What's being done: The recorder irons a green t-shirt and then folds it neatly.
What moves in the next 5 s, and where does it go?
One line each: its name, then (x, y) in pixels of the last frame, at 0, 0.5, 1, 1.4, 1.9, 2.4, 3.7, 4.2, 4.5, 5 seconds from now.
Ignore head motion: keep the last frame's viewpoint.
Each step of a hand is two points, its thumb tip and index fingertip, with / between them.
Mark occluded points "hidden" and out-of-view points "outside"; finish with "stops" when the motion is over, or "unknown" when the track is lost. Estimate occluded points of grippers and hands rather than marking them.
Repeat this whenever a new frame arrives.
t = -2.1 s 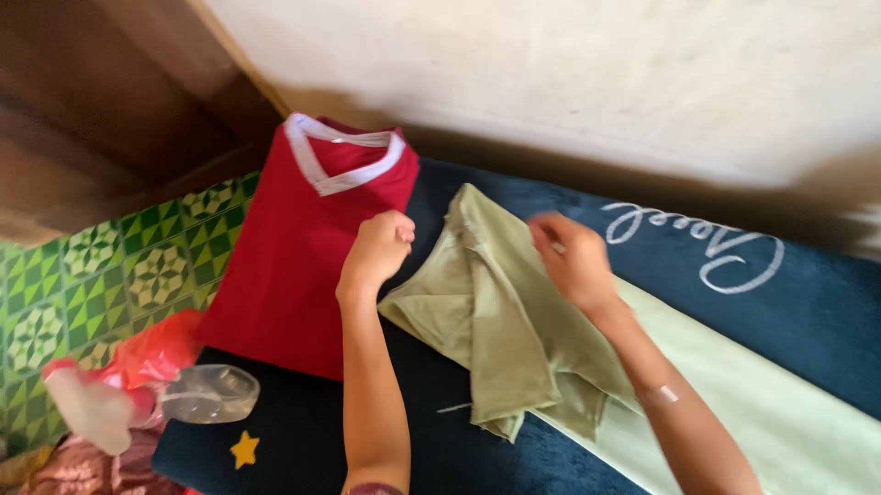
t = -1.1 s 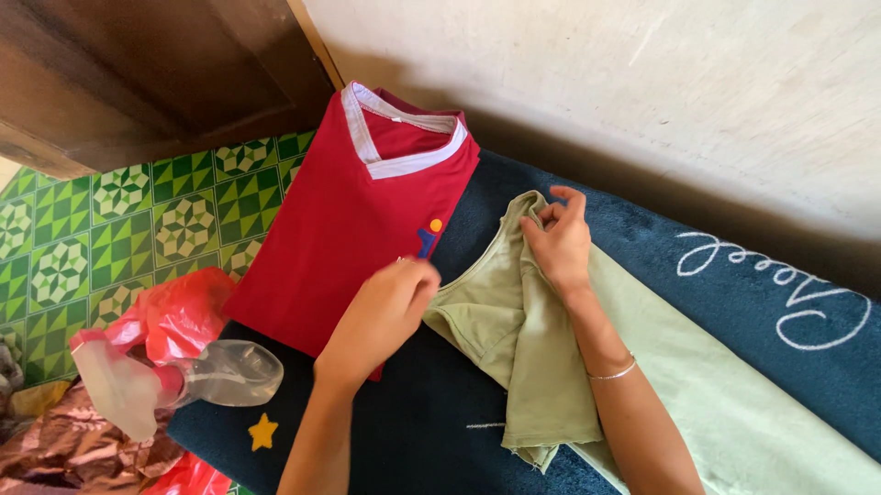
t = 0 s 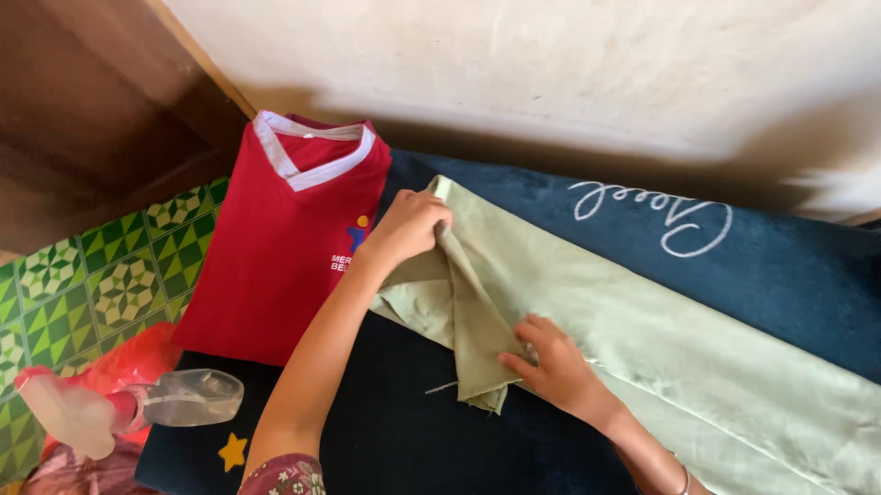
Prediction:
light green t-shirt: (626, 344) (649, 351) (648, 351) (649, 357) (636, 358) (659, 378) stops
black clothes iron: hidden outside outside outside outside outside outside outside outside (573, 345)
left hand: (429, 230)/(443, 231) (448, 204)/(451, 211) (447, 204)/(449, 206) (446, 207)/(446, 206) (476, 242)/(466, 210) (468, 222)/(458, 196) (521, 276)/(519, 240) (518, 283)/(494, 233) (497, 266)/(493, 235) (481, 261)/(483, 232)
right hand: (509, 355)/(524, 343) (582, 326)/(607, 277) (581, 347)/(610, 289) (586, 339)/(612, 286) (538, 385)/(524, 349) (556, 395)/(557, 384) (774, 335)/(841, 329) outside unknown

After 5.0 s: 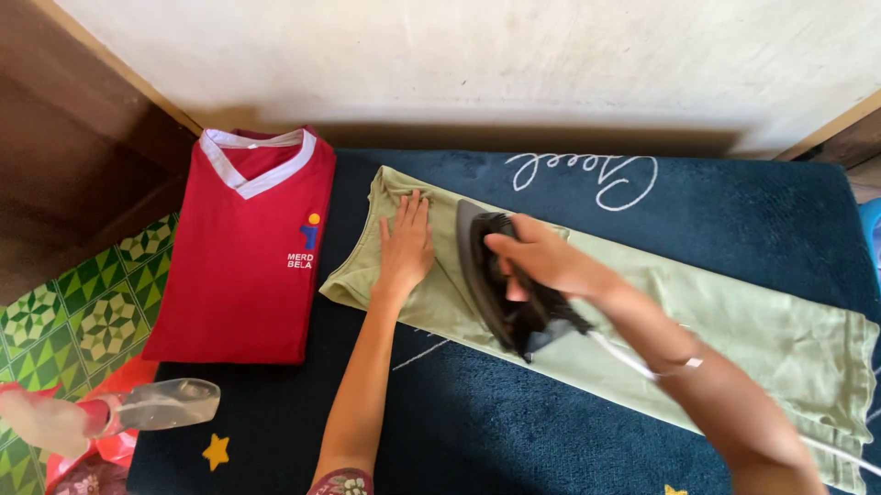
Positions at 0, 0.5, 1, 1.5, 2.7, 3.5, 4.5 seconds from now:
black clothes iron: (507, 282) (536, 285) (650, 320) (695, 293) (827, 155) (827, 165) (827, 165)
left hand: (428, 225)/(426, 200) (445, 228)/(421, 198) (442, 229)/(419, 198) (501, 241)/(480, 209) (675, 357)/(692, 319) (722, 364)/(727, 365) (828, 467)/(843, 430)
right hand: (494, 237)/(510, 250) (519, 255)/(539, 246) (656, 280)/(684, 286) (692, 281)/(703, 257) (854, 193)/outside (831, 305)/(835, 300) (829, 329)/(831, 306)

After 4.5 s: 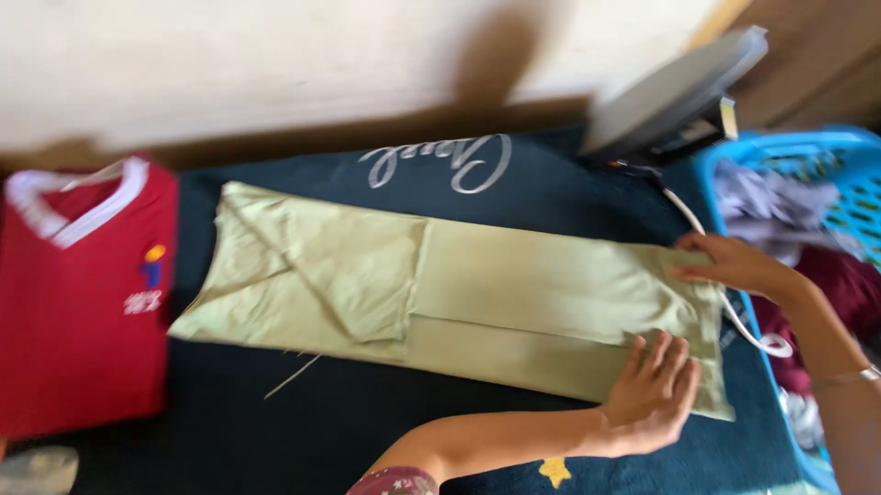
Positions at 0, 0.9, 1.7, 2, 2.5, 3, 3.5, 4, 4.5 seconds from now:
light green t-shirt: (461, 296) (332, 299) (298, 298) (297, 297) (227, 281) (225, 426) (444, 283) (409, 262) (409, 262)
left hand: (683, 404)/(691, 365) (215, 326)/(235, 302) (149, 337)/(150, 341) (158, 346)/(125, 333) (126, 264)/(108, 241) (175, 315)/(179, 263) (369, 163)/(371, 156) (411, 251)/(399, 216) (478, 366)/(475, 310)
right hand: (674, 269)/(676, 246) (245, 204)/(252, 207) (216, 203)/(229, 188) (222, 216)/(227, 183) (239, 117)/(234, 104) (586, 187)/(560, 167) (481, 140)/(472, 153) (457, 199)/(454, 172) (596, 127)/(662, 117)

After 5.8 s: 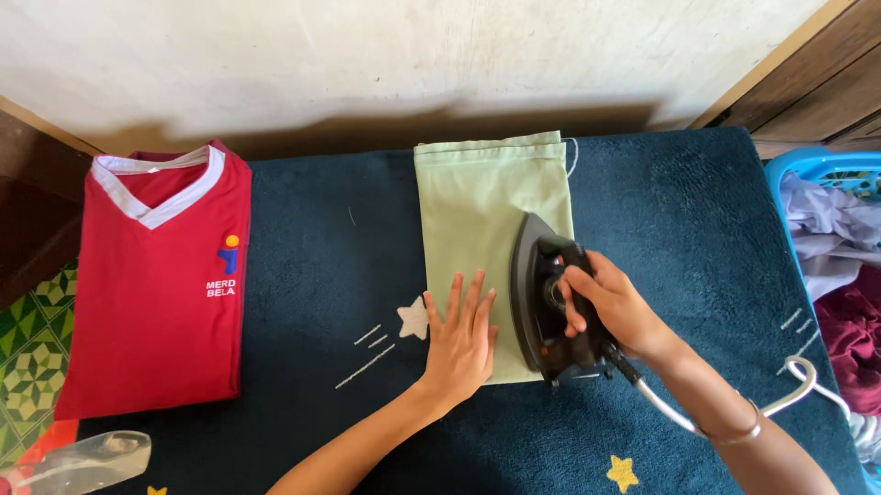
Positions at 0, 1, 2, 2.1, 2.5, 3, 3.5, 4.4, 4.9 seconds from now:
black clothes iron: (553, 300) (562, 273) (533, 217) (534, 225) (502, 276) (515, 284) (463, 243) (506, 373) (534, 267)
left hand: (492, 329)/(489, 293) (551, 157)/(544, 154) (435, 165)/(430, 154) (432, 163)/(429, 150) (433, 162)/(431, 161) (428, 162)/(422, 159) (420, 157)/(417, 152) (416, 147)/(403, 134) (469, 205)/(461, 171)
right hand: (570, 268)/(560, 270) (572, 242)/(567, 250) (536, 170)/(538, 186) (539, 178)/(539, 197) (497, 240)/(505, 253) (506, 245)/(512, 258) (451, 204)/(463, 218) (489, 366)/(493, 374) (538, 225)/(544, 244)

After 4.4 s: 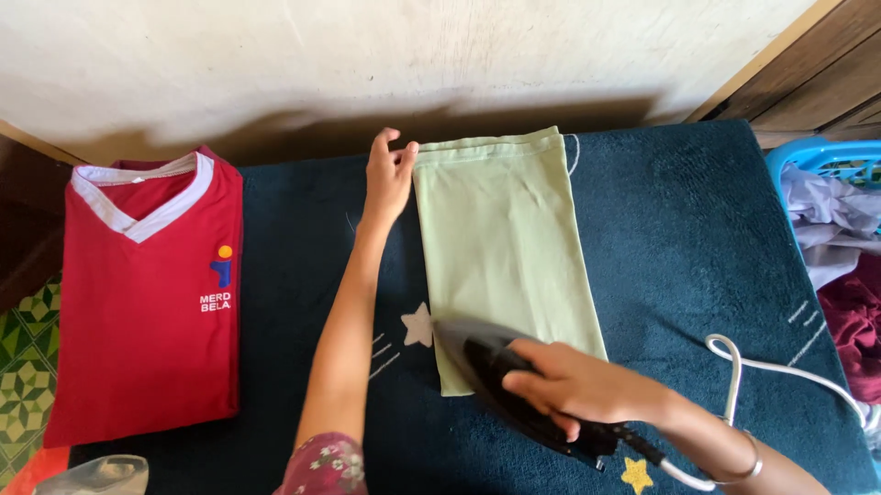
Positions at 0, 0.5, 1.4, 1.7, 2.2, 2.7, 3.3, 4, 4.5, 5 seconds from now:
light green t-shirt: (505, 258) (505, 258) (505, 258) (505, 258) (505, 258) (505, 258) (505, 258) (505, 258) (505, 258) (506, 295)
black clothes iron: (523, 385) (545, 272) (550, 370) (549, 381) (549, 426) (566, 231) (552, 184) (494, 171) (678, 113) (721, 166)
left hand: (417, 147)/(403, 134) (473, 206)/(465, 171) (462, 419)/(450, 415) (453, 416)/(447, 413) (371, 366)/(361, 352) (533, 328)/(504, 284) (530, 342)/(494, 291) (527, 336)/(482, 284) (451, 235)/(410, 206) (437, 194)/(414, 196)
right hand: (506, 380)/(509, 387) (550, 228)/(556, 248) (558, 392)/(562, 385) (549, 414)/(556, 406) (550, 476)/(571, 460) (568, 189)/(567, 207) (539, 126)/(551, 157) (471, 119)/(487, 140) (696, 157)/(713, 127) (711, 221)/(751, 198)

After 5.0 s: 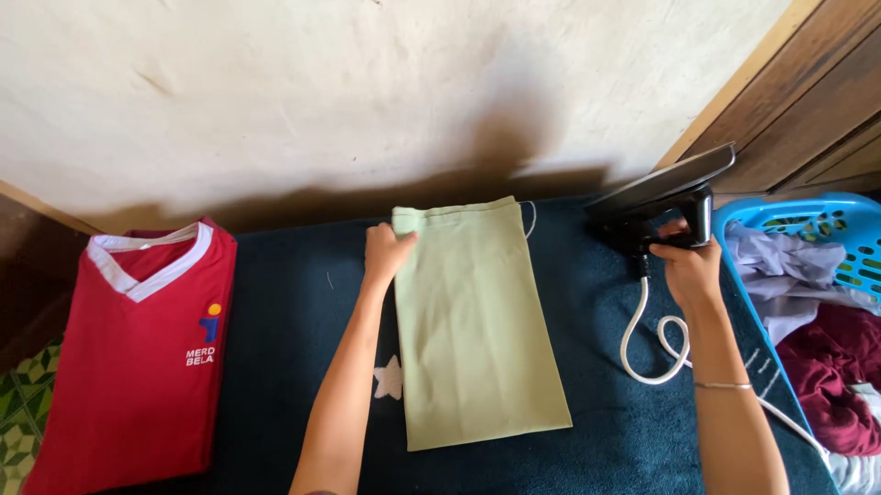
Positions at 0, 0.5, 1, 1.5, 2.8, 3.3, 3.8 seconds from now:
light green t-shirt: (475, 323) (463, 330) (448, 357) (377, 473) (438, 313) (439, 302) (436, 304)
left hand: (416, 236)/(396, 238) (434, 210)/(431, 214) (399, 260)/(400, 228) (312, 372)/(315, 313) (382, 211)/(376, 208) (381, 202)/(372, 189) (379, 213)/(360, 192)
right hand: (655, 252)/(684, 230) (396, 260)/(449, 207) (456, 219)/(444, 212) (573, 293)/(524, 271) (487, 213)/(498, 214) (488, 201)/(502, 194) (480, 211)/(493, 190)

